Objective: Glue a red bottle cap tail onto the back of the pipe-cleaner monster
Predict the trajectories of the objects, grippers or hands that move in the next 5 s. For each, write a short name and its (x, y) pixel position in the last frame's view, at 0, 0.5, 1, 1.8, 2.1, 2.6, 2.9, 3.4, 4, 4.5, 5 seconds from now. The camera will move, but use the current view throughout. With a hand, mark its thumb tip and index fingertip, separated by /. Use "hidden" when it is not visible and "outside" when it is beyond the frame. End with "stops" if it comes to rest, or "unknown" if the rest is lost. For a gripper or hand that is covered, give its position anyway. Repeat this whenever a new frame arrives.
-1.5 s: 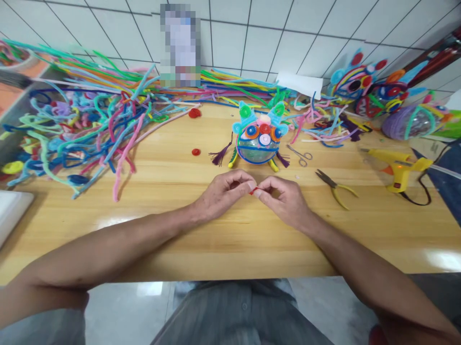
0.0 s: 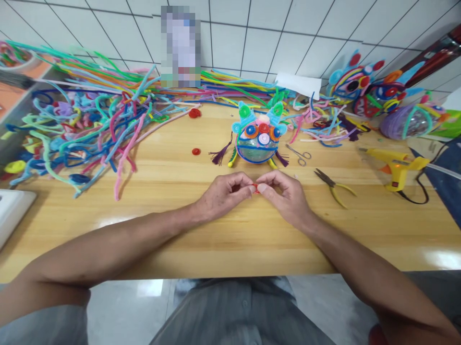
red round cap-like disc: (256, 187) (256, 187) (255, 185) (202, 147) (189, 160) (187, 153) (186, 157) (185, 156) (185, 156) (203, 166) (257, 179)
red round cap-like disc: (196, 151) (196, 151) (196, 151) (196, 151) (196, 151) (196, 151) (193, 153) (189, 155) (184, 158) (204, 169) (258, 181)
left hand: (257, 189)/(251, 194) (257, 192)/(250, 196) (257, 191)/(248, 193) (198, 144)/(194, 157) (187, 157)/(186, 164) (194, 152)/(195, 148) (190, 146)/(190, 147) (183, 150)/(183, 149) (186, 161)/(186, 152) (202, 171)/(205, 168) (258, 185)/(260, 179)

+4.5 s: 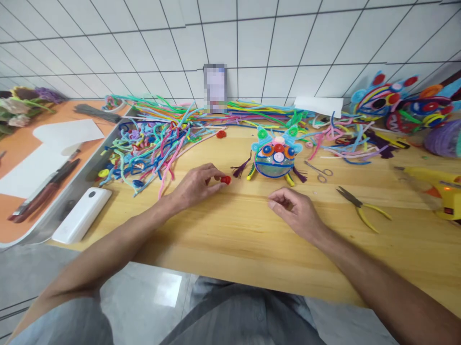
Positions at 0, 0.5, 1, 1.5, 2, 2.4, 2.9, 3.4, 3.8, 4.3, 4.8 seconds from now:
red round cap-like disc: (225, 178) (273, 192) (273, 193) (275, 192) (275, 193) (275, 194) (274, 194) (277, 194) (305, 174) (323, 164) (296, 162)
red round cap-like disc: (226, 181) (273, 195) (273, 195) (276, 193) (275, 194) (275, 196) (274, 195) (277, 196) (306, 176) (324, 167) (297, 163)
pipe-cleaner monster with green ears and tassels: (274, 155) (274, 155) (274, 155) (274, 155) (274, 155) (274, 155) (274, 155) (274, 155) (274, 156) (279, 177) (285, 188)
left hand: (225, 182)/(227, 180) (275, 198)/(277, 192) (278, 197)/(268, 194) (278, 199)/(269, 192) (279, 198)/(271, 199) (278, 200)/(273, 201) (276, 200)/(272, 202) (274, 195)/(271, 197) (267, 170)/(252, 140) (268, 193)/(269, 162) (270, 197)/(277, 173)
right hand: (268, 202)/(269, 202) (276, 192)/(277, 193) (275, 196)/(273, 195) (276, 196)/(270, 190) (277, 198)/(274, 187) (278, 196)/(275, 194) (276, 198)/(275, 192) (276, 198)/(274, 196) (305, 175)/(306, 175) (326, 165)/(325, 163) (297, 161)/(296, 158)

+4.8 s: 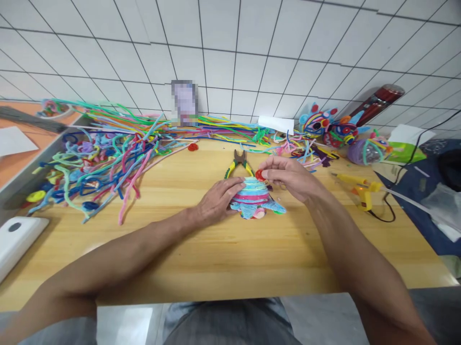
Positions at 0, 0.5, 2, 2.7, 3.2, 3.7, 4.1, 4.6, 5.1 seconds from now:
red round cap-like disc: (260, 174) (265, 168) (237, 217) stops
red round cap-like disc: (260, 176) (265, 170) (237, 217) (240, 219) (241, 219) (239, 238) (242, 239) stops
pipe-cleaner monster with green ears and tassels: (253, 197) (248, 191) (241, 169) stops
yellow hot glue gun: (361, 188) (361, 188) (361, 188) (376, 178) (307, 206) (288, 229) (278, 238) (284, 242) (281, 245)
left hand: (241, 206)/(245, 185) (240, 209)/(238, 175) (237, 218)/(239, 213) (240, 222)/(240, 219) (237, 231)/(239, 231) (234, 264)/(242, 243) (236, 271)/(245, 245) stops
right hand: (260, 174)/(259, 171) (263, 169)/(264, 165) (345, 204)/(348, 202) (355, 184)/(355, 190) (292, 220)/(294, 216) (281, 241)/(282, 243) (275, 247)/(278, 249) (280, 252)/(280, 251) (278, 253)/(280, 253)

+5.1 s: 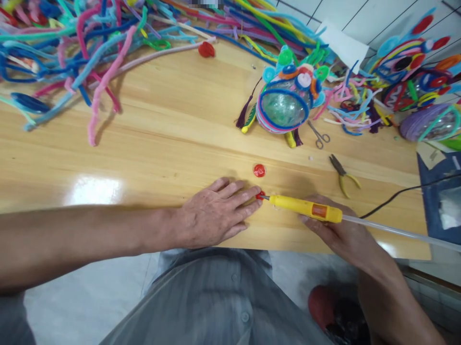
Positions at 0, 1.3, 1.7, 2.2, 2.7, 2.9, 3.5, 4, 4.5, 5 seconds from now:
yellow hot glue gun: (308, 208) (312, 208) (336, 204) (330, 195) (309, 182) (309, 182) (307, 182) (308, 183) (310, 183) (311, 185)
left hand: (248, 224)/(260, 201) (248, 224)/(260, 201) (247, 224)/(260, 202) (246, 220)/(260, 199) (250, 215)/(259, 181) (251, 216)/(259, 181) (253, 219)/(258, 182) (254, 222)/(261, 179) (253, 223)/(260, 180) (254, 221)/(261, 183)
right hand: (302, 215)/(302, 215) (306, 215)/(307, 217) (315, 210)/(317, 217) (312, 203)/(309, 206) (299, 189)/(300, 194) (299, 190)/(300, 193) (299, 190)/(306, 201) (298, 190)/(300, 195) (300, 190)/(305, 197) (303, 192)/(309, 203)

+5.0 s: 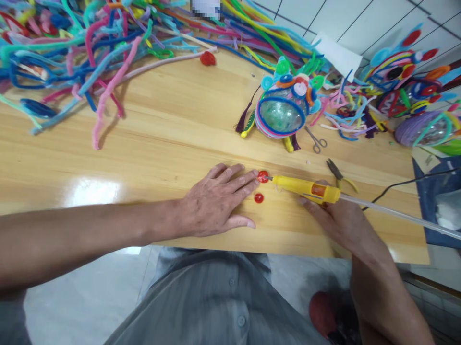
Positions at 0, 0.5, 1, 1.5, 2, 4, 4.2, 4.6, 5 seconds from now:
red round cap-like disc: (263, 176) (262, 175) (263, 180) (264, 182) (263, 181) (266, 168) (267, 166) (263, 158) (266, 157)
red round cap-like disc: (259, 198) (259, 198) (259, 198) (259, 198) (259, 198) (259, 198) (259, 198) (259, 198) (265, 174)
yellow hot glue gun: (308, 189) (305, 189) (307, 191) (308, 194) (310, 194) (397, 168) (406, 165) (405, 170) (405, 170)
left hand: (253, 224)/(259, 186) (256, 170)/(261, 170) (258, 170)/(255, 175) (257, 182)/(267, 176) (257, 173)/(260, 178) (263, 164)/(258, 168) (263, 163)/(259, 167) (261, 155)/(256, 159) (259, 154)/(257, 160)
right hand: (301, 196)/(306, 206) (299, 196)/(301, 198) (298, 197)/(300, 199) (299, 200)/(303, 203) (300, 200)/(303, 202) (381, 171)/(376, 178) (380, 175)/(390, 187) (302, 188)/(301, 183) (267, 179)/(266, 174)

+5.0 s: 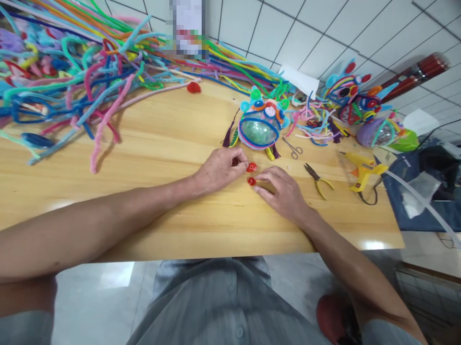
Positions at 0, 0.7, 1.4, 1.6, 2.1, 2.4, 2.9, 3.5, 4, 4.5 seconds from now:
red round cap-like disc: (251, 167) (255, 169) (258, 172) (258, 172) (259, 172) (258, 171) (256, 172) (264, 174) (262, 178) (262, 182)
red round cap-like disc: (251, 181) (258, 175) (260, 173) (260, 173) (260, 173) (259, 172) (257, 174) (264, 176) (262, 180) (262, 183)
left hand: (245, 165)/(244, 169) (249, 166)/(247, 172) (252, 169)/(251, 175) (253, 170)/(252, 176) (256, 173)/(254, 175) (255, 173)/(253, 174) (257, 174)/(251, 171) (267, 181)/(257, 172) (267, 179)/(258, 179) (265, 185)/(256, 186)
right hand: (255, 186)/(253, 182) (261, 177)/(260, 180) (259, 173)/(267, 171) (260, 174)/(264, 171) (258, 176)/(262, 170) (258, 176)/(263, 166) (275, 173)/(274, 177) (259, 180)/(263, 161) (258, 183)/(262, 164) (258, 188)/(263, 173)

